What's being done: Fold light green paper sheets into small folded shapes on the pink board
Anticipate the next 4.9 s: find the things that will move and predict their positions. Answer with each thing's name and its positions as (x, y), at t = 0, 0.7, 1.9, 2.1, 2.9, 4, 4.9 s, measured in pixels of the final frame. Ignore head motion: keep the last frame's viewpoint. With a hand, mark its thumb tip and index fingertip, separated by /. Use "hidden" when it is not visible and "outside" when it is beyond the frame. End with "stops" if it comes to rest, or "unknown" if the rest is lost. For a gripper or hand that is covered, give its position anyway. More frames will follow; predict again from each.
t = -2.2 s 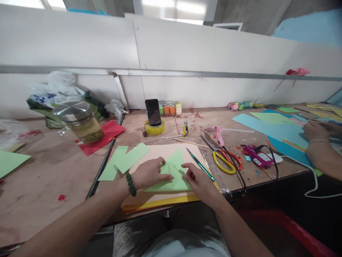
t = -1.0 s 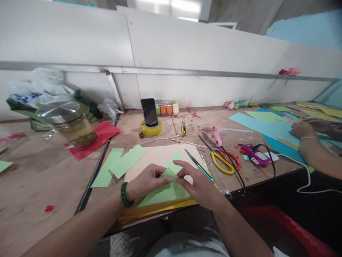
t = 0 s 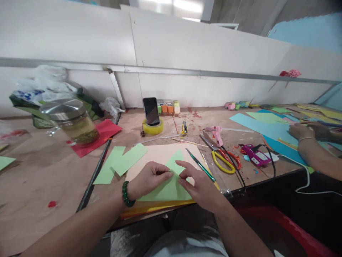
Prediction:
light green square paper sheet: (167, 189) (168, 189) (170, 180) (168, 182) (166, 182) (169, 186) (167, 183)
left hand: (175, 174)/(163, 184) (174, 174)/(167, 184) (165, 198)/(169, 198) (161, 205)/(166, 203) (157, 206)/(163, 206) (138, 208)/(151, 200) (154, 206)/(166, 195)
right hand: (182, 179)/(174, 164) (180, 178)/(173, 163) (179, 174)/(171, 161) (179, 174)/(171, 161) (167, 197)/(169, 200) (202, 199)/(192, 199) (173, 200)/(167, 204)

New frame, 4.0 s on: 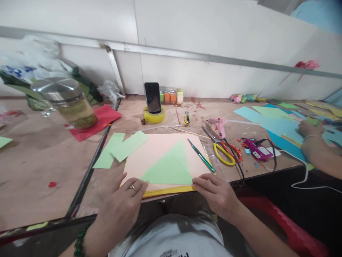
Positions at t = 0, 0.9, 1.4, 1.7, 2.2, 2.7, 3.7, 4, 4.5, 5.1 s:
light green square paper sheet: (168, 173) (166, 171) (168, 173) (168, 174) (169, 174) (168, 174) (169, 174) (171, 179) (160, 199) (160, 187)
left hand: (137, 193)/(150, 186) (153, 192)/(165, 182) (152, 192)/(163, 185) (138, 193)/(148, 184) (132, 195)/(141, 185) (157, 191)/(163, 183) (152, 177)/(154, 165) (154, 181)/(154, 192) (157, 191)/(168, 186) (145, 174)/(139, 152)
right hand: (201, 188)/(190, 187) (171, 187)/(166, 190) (177, 186)/(172, 192) (193, 187)/(185, 191) (212, 185)/(201, 189) (183, 184)/(174, 190) (180, 178)/(184, 173) (180, 176)/(184, 169) (185, 197)/(174, 196) (189, 187)/(175, 191)

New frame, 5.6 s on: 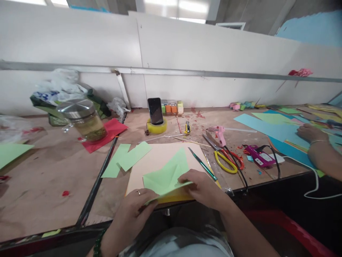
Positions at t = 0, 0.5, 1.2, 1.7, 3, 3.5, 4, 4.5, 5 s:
light green square paper sheet: (165, 184) (162, 180) (163, 181) (168, 188) (168, 193) (169, 187) (167, 181) stops
left hand: (155, 198)/(160, 201) (154, 179)/(146, 169) (149, 179)/(149, 172) (151, 189)/(150, 188) (151, 188)/(149, 191) (153, 182)/(151, 187) (150, 175)/(155, 172) (155, 185)/(164, 192) (146, 191)/(162, 200)
right hand: (187, 185)/(181, 186) (177, 173)/(185, 178) (180, 175)/(184, 178) (182, 179)/(185, 173) (186, 179)/(188, 183) (184, 173)/(187, 179) (182, 173)/(178, 163) (181, 176)/(173, 174) (178, 189)/(166, 194)

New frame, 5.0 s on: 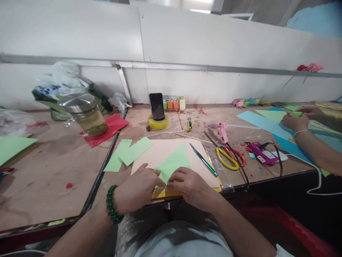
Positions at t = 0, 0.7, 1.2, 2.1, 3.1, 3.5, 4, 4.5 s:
left hand: (147, 185)/(163, 193) (147, 187)/(155, 201) (148, 188)/(155, 201) (143, 198)/(155, 192) (143, 197)/(152, 193) (149, 197)/(160, 188) (147, 194)/(157, 189) (144, 195)/(155, 192)
right hand: (179, 184)/(167, 188) (185, 186)/(183, 195) (180, 188)/(177, 194) (191, 183)/(184, 192) (191, 187)/(186, 193) (183, 186)/(178, 193) (183, 185)/(174, 189) (187, 185)/(179, 190)

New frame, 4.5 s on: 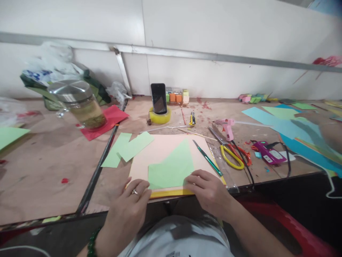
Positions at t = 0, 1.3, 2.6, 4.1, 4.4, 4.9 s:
light green square paper sheet: (169, 176) (171, 189) (174, 180) (173, 179) (173, 182) (173, 186)
left hand: (145, 194)/(156, 191) (164, 209)/(177, 203) (152, 181)/(157, 187) (157, 175)/(153, 186) (158, 175)/(154, 157) (159, 179)/(158, 183)
right hand: (191, 185)/(182, 190) (191, 187)/(182, 186) (191, 183)/(192, 189) (177, 179)/(184, 172) (181, 181)/(191, 182) (183, 180)/(189, 182)

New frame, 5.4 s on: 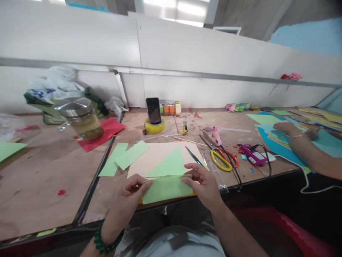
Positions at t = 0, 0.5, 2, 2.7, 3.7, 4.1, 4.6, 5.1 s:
left hand: (152, 181)/(147, 192) (153, 188)/(151, 191) (148, 187)/(148, 195) (150, 190)/(145, 184) (151, 188)/(143, 194) (149, 189)/(143, 189) (152, 189)/(147, 185) (151, 189)/(146, 196)

